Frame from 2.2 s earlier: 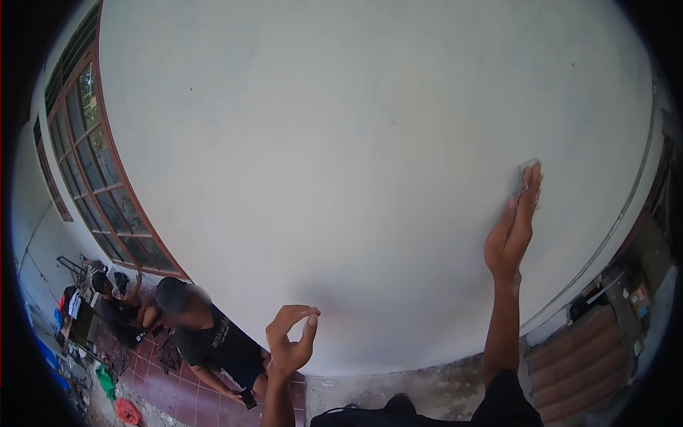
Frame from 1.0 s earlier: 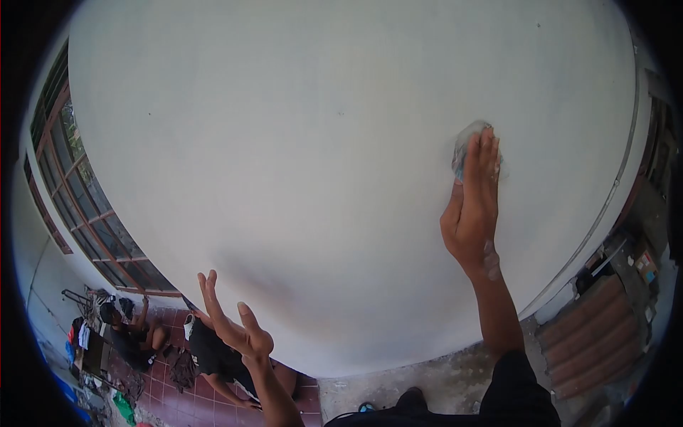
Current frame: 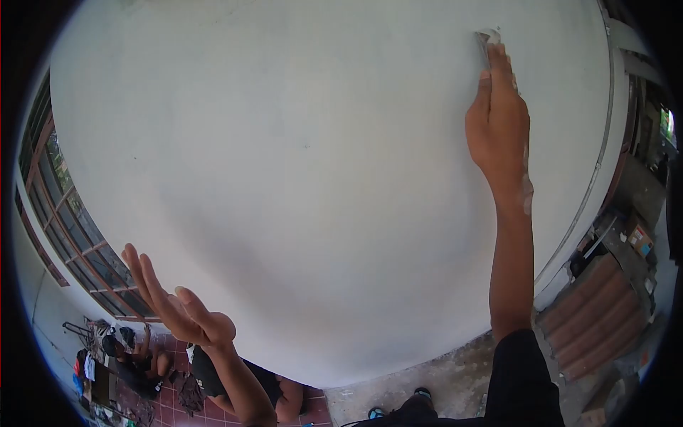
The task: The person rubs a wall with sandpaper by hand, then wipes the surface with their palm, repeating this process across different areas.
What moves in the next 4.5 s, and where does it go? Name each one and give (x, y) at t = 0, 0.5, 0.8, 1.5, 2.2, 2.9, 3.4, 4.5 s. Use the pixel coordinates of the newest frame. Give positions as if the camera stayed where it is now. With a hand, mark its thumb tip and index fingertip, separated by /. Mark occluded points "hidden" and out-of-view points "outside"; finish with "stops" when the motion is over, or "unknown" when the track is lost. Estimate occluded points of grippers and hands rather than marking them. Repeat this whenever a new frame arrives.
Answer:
gray sandpaper sheet: (490, 45) (454, 5) outside (326, 66) (372, 9) (532, 21) (328, 6) (573, 104)
left hand: (175, 293)/(139, 254) (191, 356)/(159, 322) (156, 347)/(134, 306) (191, 350)/(179, 312) (137, 317)/(124, 287) (128, 255)/(111, 227) (171, 277)/(152, 252) (227, 172)/(187, 87)
right hand: (487, 83)/(495, 54) outside (447, 34)/(444, 2) (344, 99)/(319, 59) (341, 35)/(330, 3) (530, 27)/(530, 19) (298, 23)/outside (564, 111)/(567, 88)

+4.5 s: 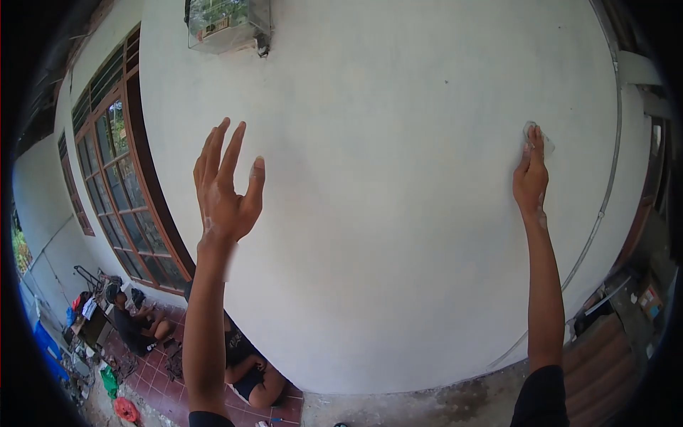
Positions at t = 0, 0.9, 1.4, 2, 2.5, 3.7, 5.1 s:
gray sandpaper sheet: (536, 141) (440, 106) (565, 128) (529, 91) (449, 62) (407, 276) (296, 222)
left hand: (254, 162)/(243, 125) (263, 217)/(255, 185) (373, 320)/(383, 310) (356, 391)/(352, 384) outside/(296, 424) (342, 357)/(334, 341) (313, 237)/(299, 228)
right hand: (526, 148)/(530, 127) (440, 129)/(430, 110) (561, 131)/(560, 128) (522, 95)/(523, 90) (441, 72)/(448, 53) (418, 287)/(411, 277) (380, 331)/(379, 322)

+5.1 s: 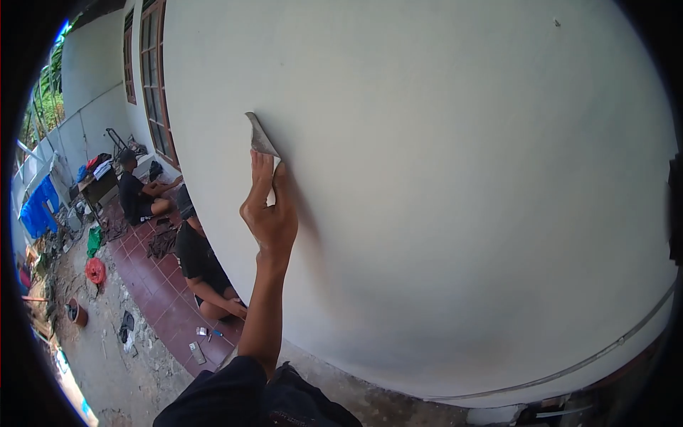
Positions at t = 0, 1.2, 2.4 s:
gray sandpaper sheet: (263, 144) (241, 170) (229, 172)
left hand: (276, 173)/(264, 153) (249, 191)/(245, 187) (239, 191)/(231, 174)
right hand: (325, 318)/(332, 307) (350, 422)/(356, 420) (326, 422)/(328, 422)

